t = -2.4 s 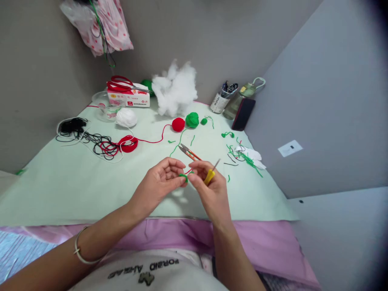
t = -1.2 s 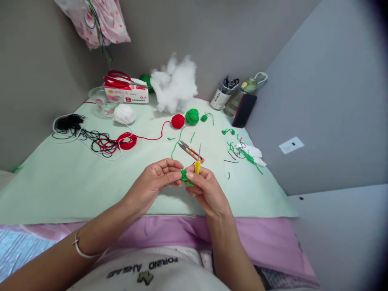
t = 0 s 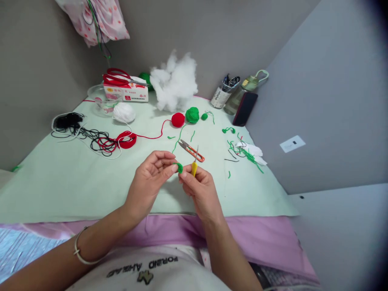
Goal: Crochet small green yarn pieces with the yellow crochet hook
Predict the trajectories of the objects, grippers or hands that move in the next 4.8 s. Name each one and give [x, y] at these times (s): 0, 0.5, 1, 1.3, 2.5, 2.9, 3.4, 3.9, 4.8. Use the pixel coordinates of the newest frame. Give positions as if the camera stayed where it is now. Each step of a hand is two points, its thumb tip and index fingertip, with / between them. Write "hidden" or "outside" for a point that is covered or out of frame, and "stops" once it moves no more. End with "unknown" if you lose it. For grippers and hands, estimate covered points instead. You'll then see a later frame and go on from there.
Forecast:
yellow crochet hook: [194, 168] [199, 167] [213, 172] [223, 178] [219, 178] [220, 180] [218, 184] [215, 190] [212, 183]
small green crochet piece: [179, 168] [181, 169] [179, 172] [180, 172] [180, 174] [179, 173] [179, 173] [181, 176] [187, 177]
left hand: [179, 163]/[173, 158] [184, 171]/[180, 163] [182, 166]/[181, 167] [182, 166]/[180, 167] [182, 169]/[180, 171] [181, 167]/[180, 169] [183, 168]/[181, 170] [185, 171]/[181, 171] [190, 173]/[188, 166]
right hand: [181, 169]/[181, 177] [183, 168]/[184, 174] [219, 160]/[197, 174] [210, 171]/[202, 171] [205, 173]/[198, 170] [206, 175]/[199, 171] [202, 178]/[194, 175] [199, 182]/[192, 178] [189, 175]/[191, 173]

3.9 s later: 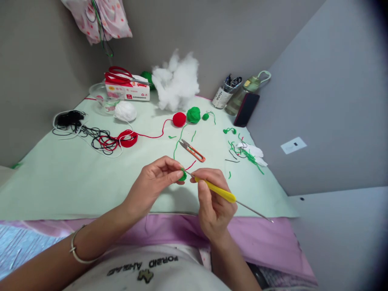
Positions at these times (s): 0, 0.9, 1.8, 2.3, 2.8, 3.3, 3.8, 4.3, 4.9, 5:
yellow crochet hook: [216, 190] [213, 183] [250, 183] [326, 189] [306, 185] [258, 179] [246, 183] [229, 190] [218, 186] [220, 183]
small green crochet piece: [183, 175] [189, 176] [216, 174] [292, 170] [275, 167] [230, 171] [217, 171] [202, 172] [193, 166] [193, 166]
red yarn ball: [179, 120] [179, 120] [179, 120] [176, 120] [170, 116] [162, 111] stops
left hand: [187, 171]/[183, 171] [191, 173]/[190, 166] [165, 106]/[149, 137] [6, 41]/[47, 81] unknown
right hand: [201, 182]/[194, 178] [191, 175]/[193, 173] [219, 168]/[224, 170] [299, 166]/[305, 167] [281, 162]/[285, 164] [234, 164]/[237, 166] [222, 166]/[226, 167] [208, 170]/[210, 172] [200, 171]/[196, 167] [201, 170]/[197, 166]

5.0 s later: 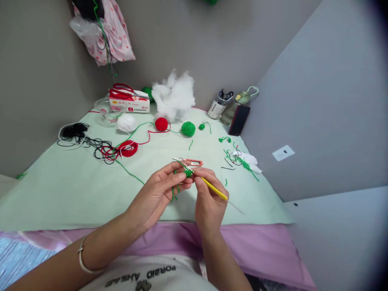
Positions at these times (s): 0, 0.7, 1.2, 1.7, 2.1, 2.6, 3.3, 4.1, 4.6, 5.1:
yellow crochet hook: [213, 188] [224, 176] [224, 208] [229, 182] [228, 182] [206, 206] [223, 177] [207, 216] [206, 208] [222, 183]
left hand: [190, 172]/[192, 165] [189, 176]/[194, 164] [186, 180]/[192, 163] [190, 174]/[194, 161] [187, 173]/[190, 161] [192, 175]/[195, 165] [189, 178]/[192, 164] [188, 175]/[193, 165] [192, 177]/[194, 163] [191, 177]/[193, 163]
right hand: [196, 176]/[193, 173] [213, 172]/[202, 178] [198, 190]/[189, 186] [210, 177]/[201, 178] [212, 176]/[202, 180] [195, 182]/[187, 177] [210, 174]/[199, 177] [194, 189]/[185, 182] [194, 184]/[186, 179] [203, 176]/[196, 175]

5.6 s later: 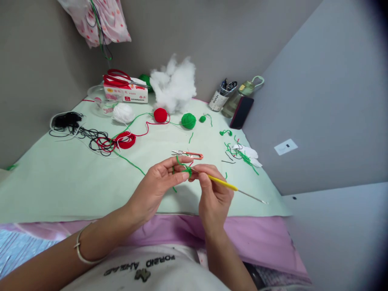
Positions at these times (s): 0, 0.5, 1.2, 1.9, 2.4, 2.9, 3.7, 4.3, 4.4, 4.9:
yellow crochet hook: [221, 182] [226, 186] [228, 187] [224, 173] [213, 208] [224, 184] [225, 171] [217, 212] [219, 214] [225, 196]
left hand: [192, 172]/[193, 160] [187, 167]/[188, 153] [190, 168]/[188, 154] [192, 173]/[190, 153] [192, 176]/[187, 151] [193, 173]/[196, 156] [194, 174]/[196, 158] [191, 175]/[192, 158] [190, 175]/[192, 157] [190, 171]/[195, 164]
right hand: [200, 172]/[193, 170] [205, 174]/[196, 172] [208, 175]/[197, 173] [213, 169]/[202, 171] [193, 185]/[184, 178] [202, 173]/[193, 171] [211, 167]/[202, 169] [199, 191]/[188, 185] [200, 191]/[190, 185] [201, 182]/[192, 177]

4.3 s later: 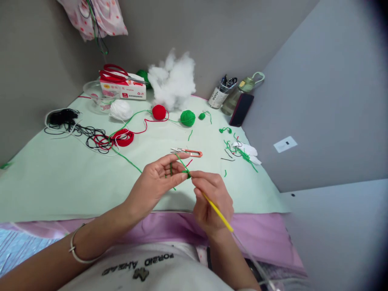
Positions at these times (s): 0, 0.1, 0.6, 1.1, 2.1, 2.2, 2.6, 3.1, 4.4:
yellow crochet hook: [217, 210] [219, 212] [225, 194] [202, 204] [229, 168] [231, 172] [234, 190] [204, 215] [221, 176]
right hand: [199, 189]/[188, 183] [200, 189]/[189, 183] [200, 180]/[192, 175] [193, 179]/[186, 172] [215, 166]/[205, 172] [216, 169]/[204, 173] [209, 179]/[198, 179] [192, 184]/[184, 178] [203, 169]/[194, 170]

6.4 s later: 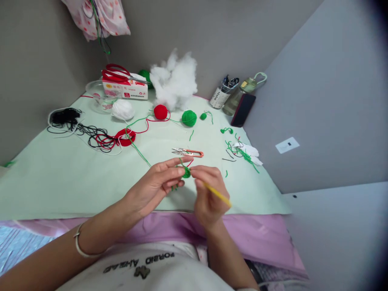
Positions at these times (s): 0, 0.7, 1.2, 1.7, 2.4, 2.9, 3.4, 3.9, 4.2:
yellow crochet hook: [217, 194] [227, 168] [208, 194] [225, 179] [221, 179] [230, 168] [224, 175] [230, 167] [235, 181]
left hand: [190, 168]/[195, 160] [194, 174]/[199, 160] [192, 166]/[194, 154] [191, 164]/[195, 152] [192, 166]/[189, 144] [191, 165]/[194, 149] [194, 168]/[196, 151] [194, 171]/[196, 156] [192, 172]/[194, 156]
right hand: [198, 178]/[189, 173] [216, 165]/[206, 169] [194, 174]/[187, 167] [203, 169]/[195, 166] [201, 169]/[193, 166] [214, 165]/[205, 167] [207, 166]/[198, 167] [216, 165]/[206, 168] [212, 175]/[200, 174]

